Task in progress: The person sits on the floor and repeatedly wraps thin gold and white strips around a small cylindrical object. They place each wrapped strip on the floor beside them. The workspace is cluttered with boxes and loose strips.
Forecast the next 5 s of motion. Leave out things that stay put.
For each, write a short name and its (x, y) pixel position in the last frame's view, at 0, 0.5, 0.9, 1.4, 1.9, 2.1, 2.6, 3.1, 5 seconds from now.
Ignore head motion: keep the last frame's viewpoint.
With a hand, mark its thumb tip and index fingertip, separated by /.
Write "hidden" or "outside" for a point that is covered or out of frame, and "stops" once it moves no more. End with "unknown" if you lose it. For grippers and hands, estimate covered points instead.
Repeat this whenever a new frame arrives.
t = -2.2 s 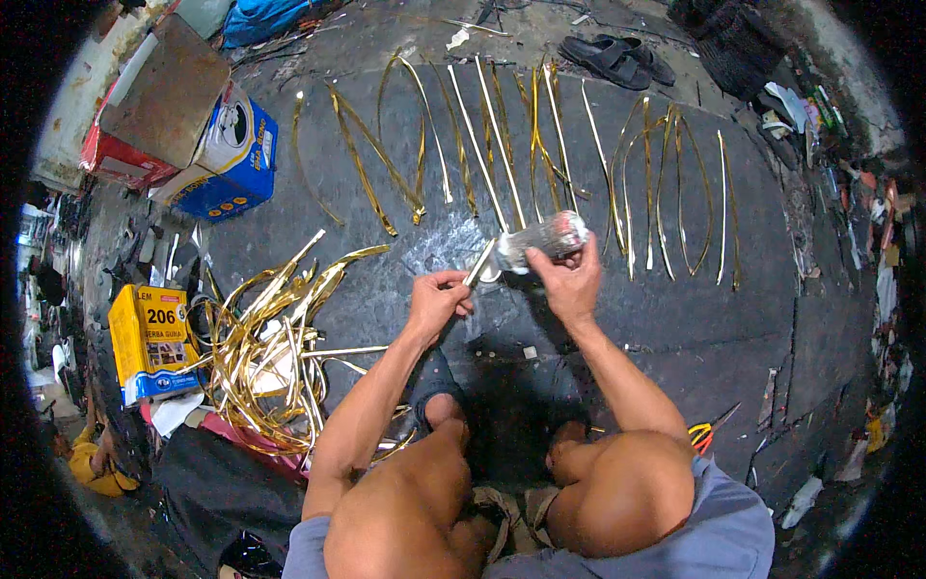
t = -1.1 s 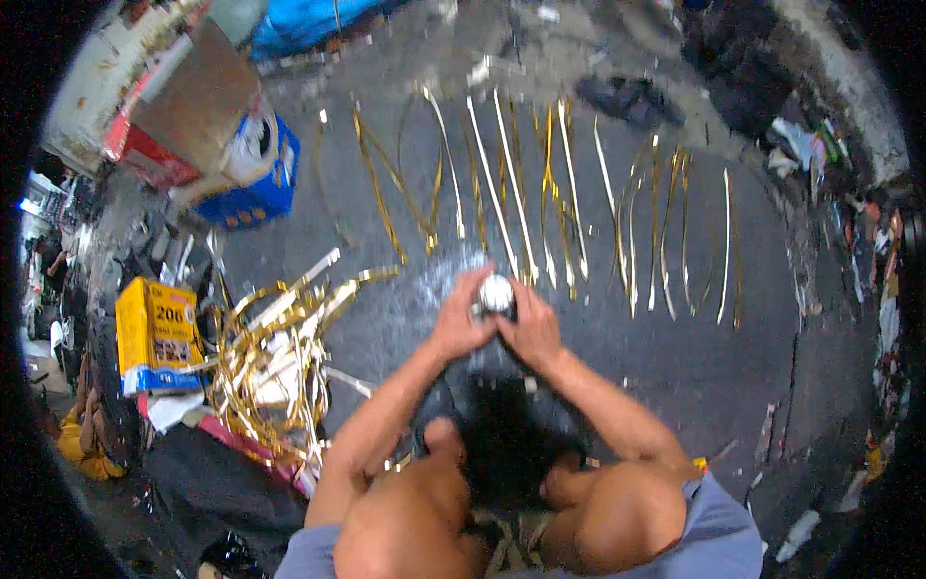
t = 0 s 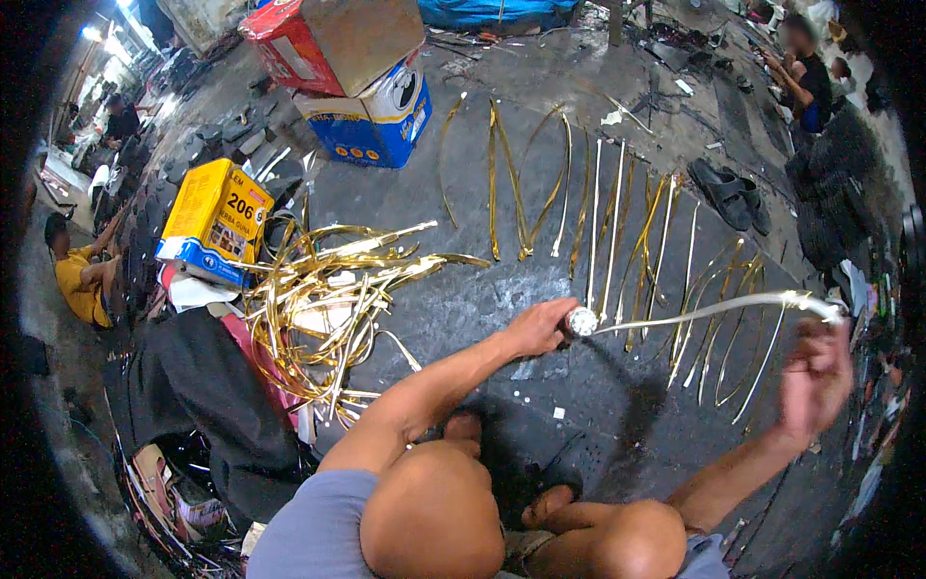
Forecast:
small cylindrical glue bottle: (579, 323) (601, 331) (601, 331) (601, 331) (601, 331) (601, 331) (601, 331) (601, 331) (579, 330)
gold and white strip: (716, 308) (753, 150) (708, 267) (718, 290) hidden hidden hidden (695, 278) (695, 278)
gold and white strip: hidden (371, 239) (370, 254) (391, 245) hidden hidden hidden (504, 302) (457, 320)
left hand: (563, 332)/(580, 308) (412, 227)/(410, 203) (409, 242)/(409, 239) (429, 225)/(429, 221) (545, 338)/(562, 314) (592, 385)/(610, 366) (600, 385)/(610, 371) (490, 300)/(491, 295) (559, 340)/(573, 307)
right hand: (831, 323)/(826, 312) (825, 170)/(822, 168) (708, 336)/(711, 341) (683, 367)/(690, 374) (681, 520)/(676, 500) (676, 550)/(672, 530) (683, 531)/(673, 514) (600, 374)/(641, 337) (564, 348)/(586, 322)

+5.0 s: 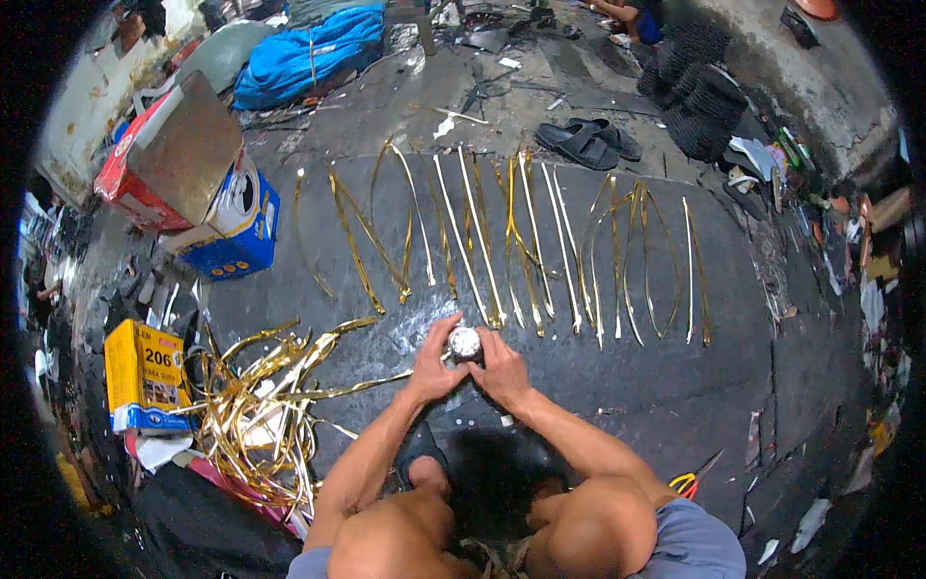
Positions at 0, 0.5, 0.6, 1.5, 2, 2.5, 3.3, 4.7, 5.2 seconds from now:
small cylindrical glue bottle: (464, 346) (461, 339) (465, 339) (468, 337) (471, 341) (471, 341) (520, 315) (481, 328) (467, 339)
gold and white strip: (362, 385) (358, 384) (363, 383) (691, 123) (707, 251) hidden hidden hidden hidden
gold and white strip: hidden hidden hidden hidden (341, 324) (421, 335) (460, 341) (618, 260) (610, 105)
left hand: (462, 358)/(459, 323) (465, 352)/(462, 324) (466, 351)/(463, 322) (458, 351)/(460, 316) (323, 326)/(323, 323) (407, 351)/(402, 342) (443, 355)/(446, 352) (476, 350)/(475, 312) (356, 401)/(339, 376)
right hand: (471, 363)/(478, 331) (479, 330)/(481, 323) (481, 327)/(481, 320) (755, 136)/(751, 133) (727, 289)/(730, 292) (480, 368)/(492, 327) (506, 326)/(530, 309) (768, 222)/(757, 196) (670, 85)/(671, 88)

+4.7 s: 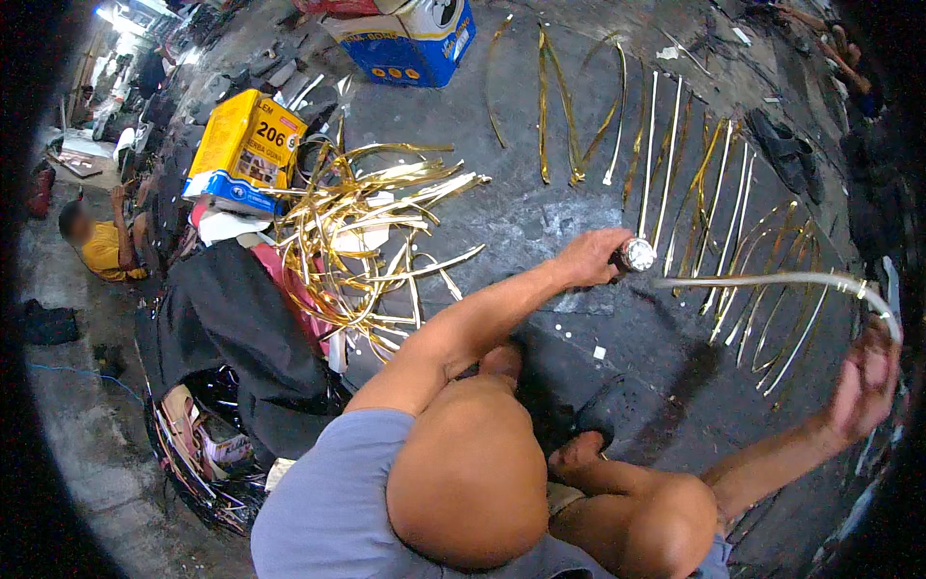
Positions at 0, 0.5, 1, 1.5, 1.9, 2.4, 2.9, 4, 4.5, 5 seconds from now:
small cylindrical glue bottle: (632, 256) (616, 259) (616, 259) (650, 249) (661, 268) (614, 250) (618, 254) (631, 259) (631, 259) (639, 252)
gold and white strip: (781, 279) (836, 143) (739, 233) hidden hidden hidden hidden hidden hidden hidden
gold and white strip: hidden hidden (505, 225) (568, 252) (576, 270) (475, 345) (439, 273) (740, 113) (702, 172) hidden
gold and white strip: hidden hidden hidden hidden hidden hidden hidden hidden (450, 188) (582, 231)
left hand: (616, 274)/(635, 238) (473, 259)/(470, 228) (494, 239)/(493, 236) (567, 261)/(581, 246) (576, 275)/(595, 261) (585, 252)/(591, 245) (614, 271)/(623, 239) (472, 205)/(481, 185) (437, 210)/(434, 197) (570, 246)/(575, 228)
right hand: (893, 349)/(898, 321) (885, 169)/(884, 173) (693, 303)/(698, 298) (630, 253)/(654, 244) (650, 268)/(677, 268) (608, 267)/(640, 246) (628, 260)/(637, 255) unknown

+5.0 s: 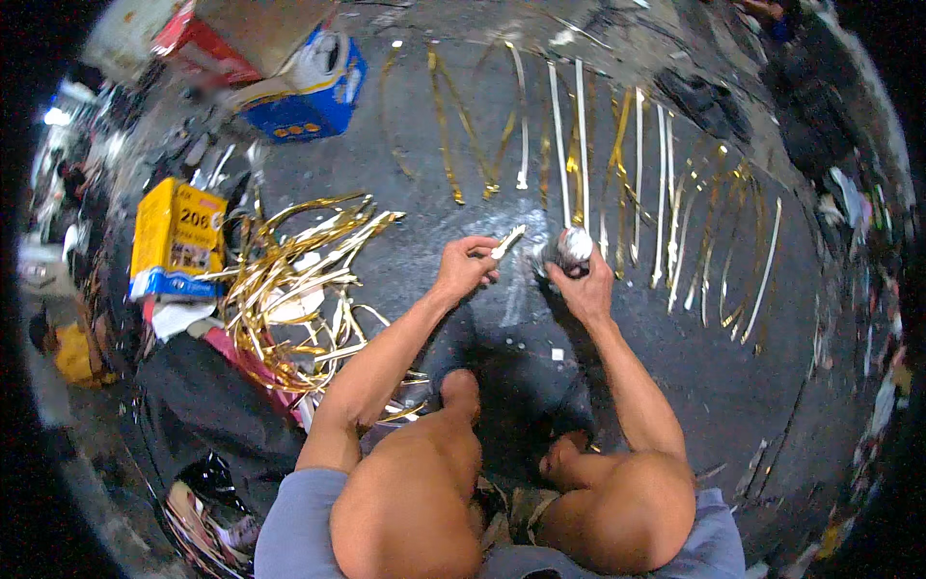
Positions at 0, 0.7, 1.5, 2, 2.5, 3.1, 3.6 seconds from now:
small cylindrical glue bottle: (569, 250) (616, 257) (549, 256) (549, 257) (551, 262) (563, 264) (551, 265)
gold and white strip: (506, 243) (536, 266) (425, 296) (650, 251) outside (500, 71) (488, 116)
gold and white strip: hidden hidden hidden hidden hidden (313, 256) (418, 204)
left hand: (497, 262)/(498, 243) (512, 283)/(519, 273) (550, 278)/(551, 240) (549, 274)/(552, 240) (537, 277)/(542, 234) (313, 283)/(312, 266) (394, 269)/(387, 264)
right hand: (554, 264)/(575, 240) (601, 260)/(628, 255) (565, 263)/(574, 251) (761, 245)/(755, 234) (800, 17)/outside (550, 84)/(550, 87) (546, 286)/(556, 245)

